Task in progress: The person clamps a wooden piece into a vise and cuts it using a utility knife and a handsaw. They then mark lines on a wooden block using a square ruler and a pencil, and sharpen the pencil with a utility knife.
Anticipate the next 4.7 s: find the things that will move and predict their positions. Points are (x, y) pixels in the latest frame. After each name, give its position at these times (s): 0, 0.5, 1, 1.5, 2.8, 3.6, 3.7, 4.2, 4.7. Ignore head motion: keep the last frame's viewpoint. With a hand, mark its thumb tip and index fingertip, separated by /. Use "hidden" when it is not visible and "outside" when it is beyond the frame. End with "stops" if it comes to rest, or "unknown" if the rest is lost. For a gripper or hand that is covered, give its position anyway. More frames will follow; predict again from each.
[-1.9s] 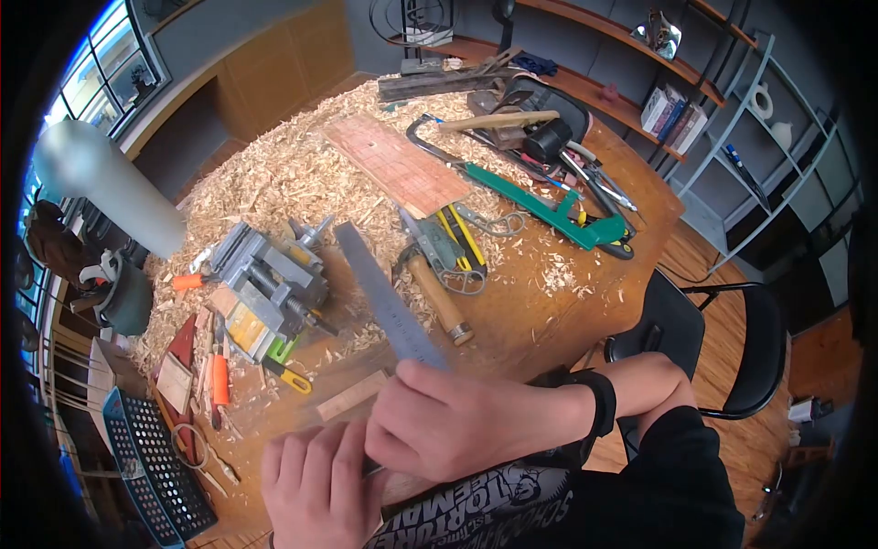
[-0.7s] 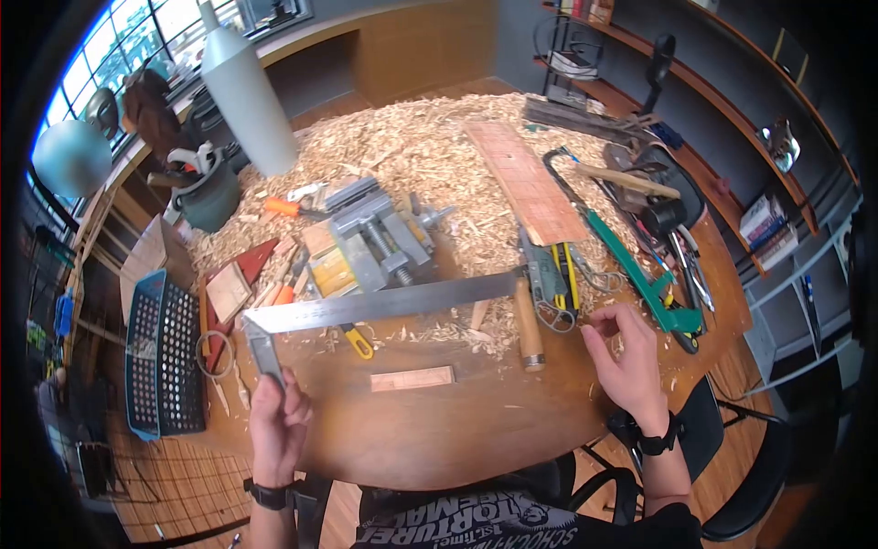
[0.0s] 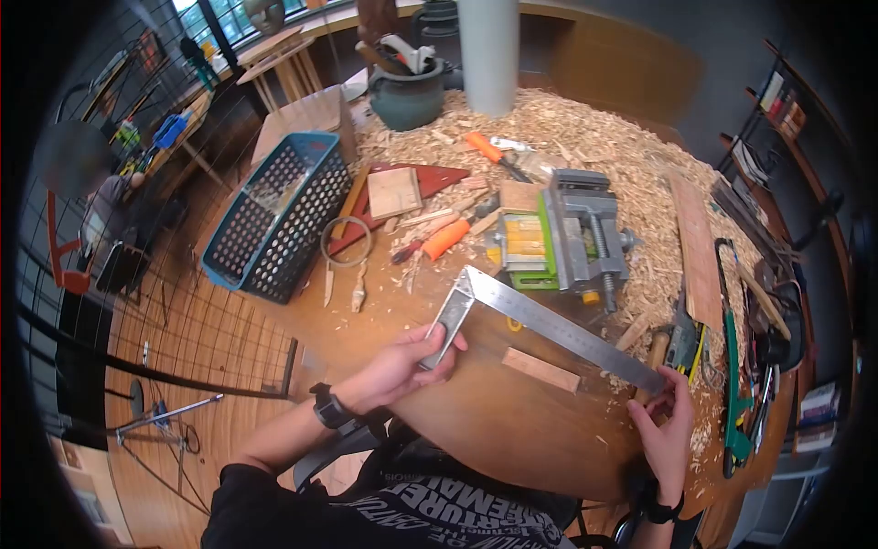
steel try square: (535, 318) (533, 355) (515, 362) (499, 354) (502, 346) (522, 353) stops
left hand: (439, 325)/(462, 348) (458, 383)/(448, 396) (444, 399)/(414, 393) (425, 390)/(395, 382) (427, 382)/(397, 369) (450, 386)/(430, 374) (451, 386)/(428, 376) (435, 329)/(424, 319) (365, 204)/(384, 211)
right hand: (633, 408)/(659, 373) (638, 422)/(653, 403) (627, 428)/(646, 406) (610, 424)/(628, 400) (603, 412)/(617, 385) (619, 419)/(631, 396) (619, 418)/(631, 395) (615, 416)/(627, 393) (613, 418)/(625, 391)

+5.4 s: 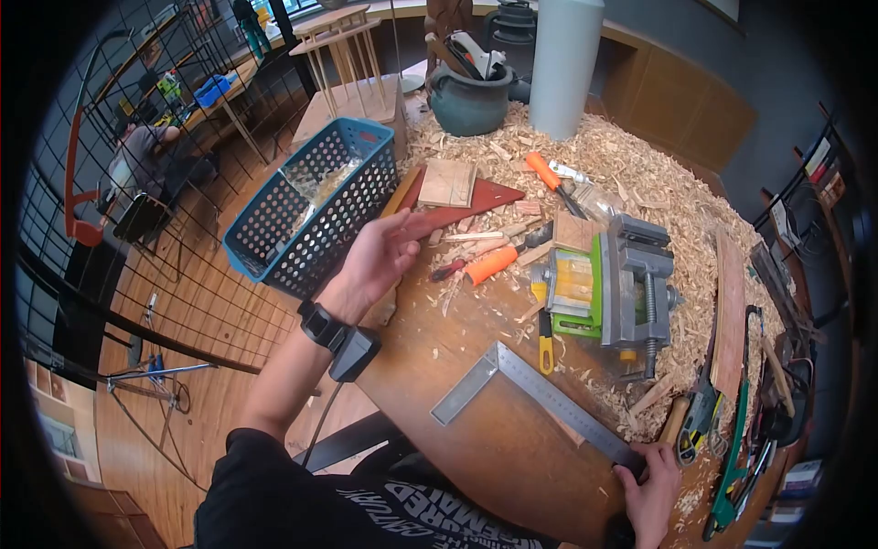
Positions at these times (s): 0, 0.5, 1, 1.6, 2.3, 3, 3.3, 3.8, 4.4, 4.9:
thin tape ring: hidden (387, 243) (394, 252) (421, 283) (421, 283) (421, 283) (421, 283) (425, 282) (402, 254) (392, 256)
left hand: (406, 211)/(423, 219) (404, 281)/(390, 263) (392, 289)/(390, 281) (377, 262)/(367, 250) (378, 220)/(372, 215) (378, 210)/(373, 206) (384, 242)/(381, 237) (431, 303)/(419, 285) (396, 289)/(389, 284) (446, 279)/(440, 264)

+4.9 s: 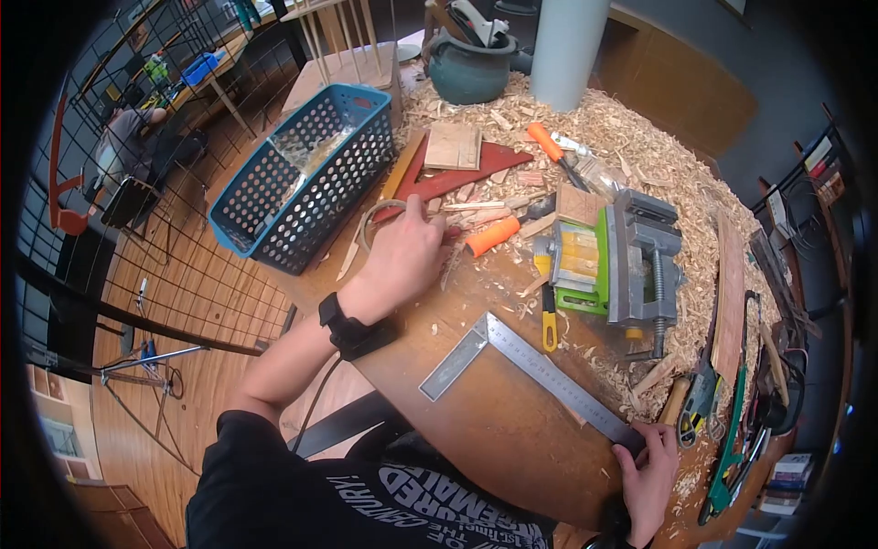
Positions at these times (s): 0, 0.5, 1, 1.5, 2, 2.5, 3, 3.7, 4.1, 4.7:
steel try square: (539, 365) (535, 366) (578, 392) stops
grey metal vise: (626, 259) (626, 259) (626, 259) (632, 265) (642, 281) stops
left hand: (446, 251)/(440, 235) (454, 253)/(445, 241) (584, 347)/(591, 301) (608, 332)/(626, 279) (606, 329)/(621, 281) (605, 286)/(600, 273) (588, 247)/(577, 255) (568, 244)/(558, 257) (567, 243)/(554, 255) (572, 253)/(563, 263)
right hand: (620, 454)/(637, 429) (638, 444)/(652, 426) (640, 380)/(662, 358) (637, 378)/(644, 374) (609, 381)/(620, 382) (673, 436)/(672, 441) (650, 442)/(664, 445) (677, 437)/(680, 437) (700, 428)/(702, 425) (683, 416)/(692, 412)

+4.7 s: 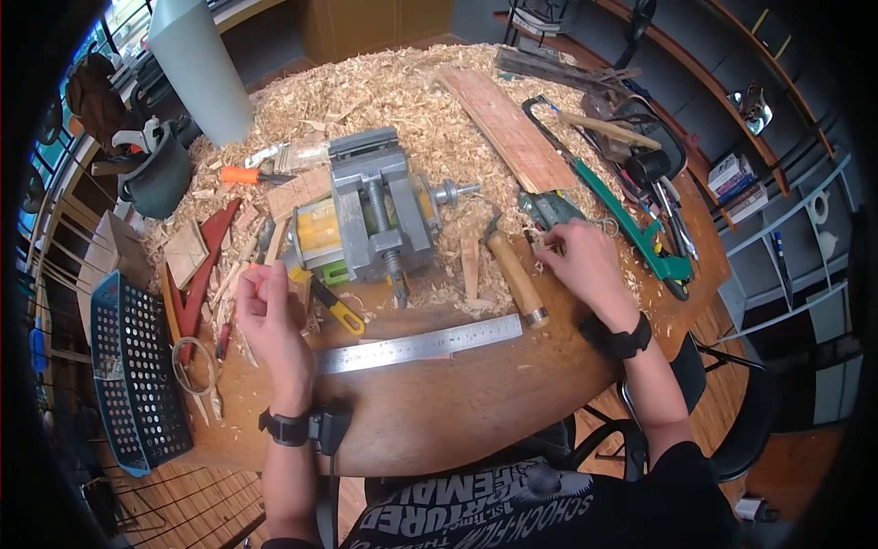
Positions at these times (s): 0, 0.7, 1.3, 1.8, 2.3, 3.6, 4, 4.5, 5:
steel try square: (394, 351) (394, 351) (394, 351) (394, 351) (394, 351) (394, 351) (394, 351) (347, 359) (364, 368)
red pencil: hidden (560, 254) (560, 254) (553, 250) (567, 219) (599, 212) (521, 272) (458, 307) (498, 333)
right hand: (547, 256)/(553, 245) (574, 254)/(572, 245) (568, 263)/(569, 256) (561, 257)/(560, 247) (569, 232)/(586, 208) (618, 208)/(605, 206) (497, 316)/(501, 304) (454, 363)/(452, 343) (471, 388)/(478, 366)

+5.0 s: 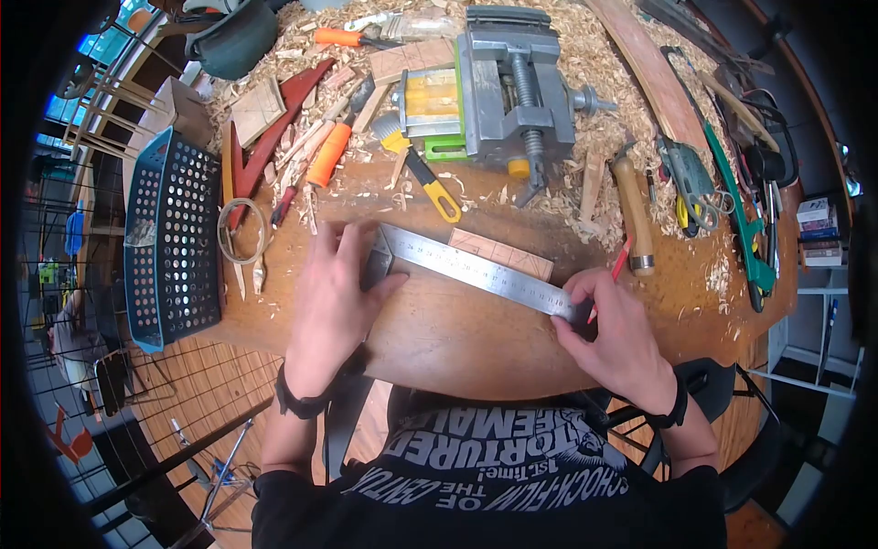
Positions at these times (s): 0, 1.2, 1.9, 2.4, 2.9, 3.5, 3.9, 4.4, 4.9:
steel try square: (453, 264) (475, 278) (475, 289) (470, 275) (466, 273) (467, 274) (467, 274) (463, 275) (459, 277)
red pencil: (617, 266) (628, 278) (621, 270) (611, 255) (599, 255) (583, 260) stops
left hand: (396, 277)/(369, 225) (418, 289)/(404, 246) (421, 295)/(409, 254) (418, 282)/(403, 240) stops
right hand: (563, 319)/(581, 297) (595, 327)/(599, 303) (570, 321)/(579, 289) (570, 303)/(572, 278) (567, 300)/(563, 269) (566, 298)/(554, 265) stops

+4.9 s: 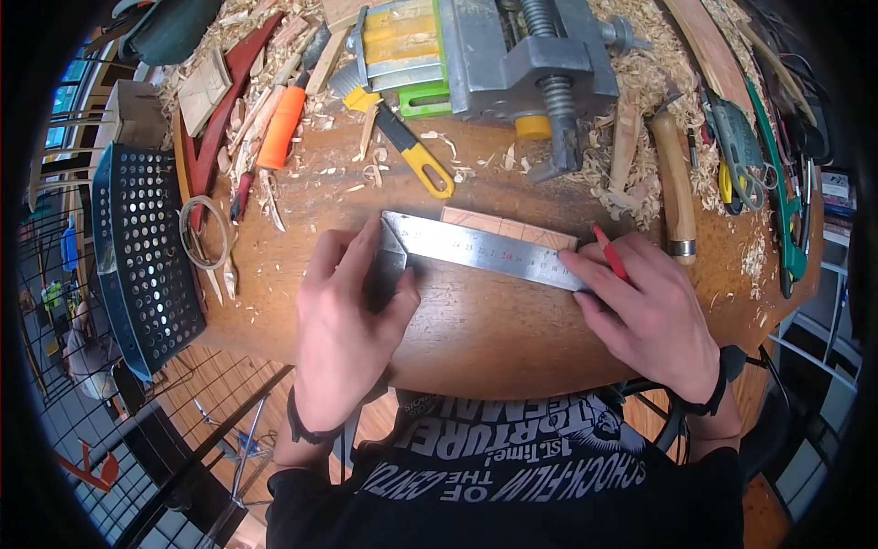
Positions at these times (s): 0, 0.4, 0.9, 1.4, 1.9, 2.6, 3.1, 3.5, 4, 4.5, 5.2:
steel try square: (461, 246) (461, 246) (462, 246) (461, 245) (467, 249) (462, 246) (461, 245) (462, 244) (463, 245) (467, 246) (482, 251)
left hand: (402, 281)/(377, 223) (401, 281)/(377, 222) (403, 279)/(378, 221) (404, 281)/(376, 221) (458, 315)/(492, 258) (430, 307)/(480, 242) (412, 307)/(485, 254) (423, 300)/(484, 252) (431, 308)/(483, 255) (443, 318)/(486, 254) (464, 325)/(520, 263)

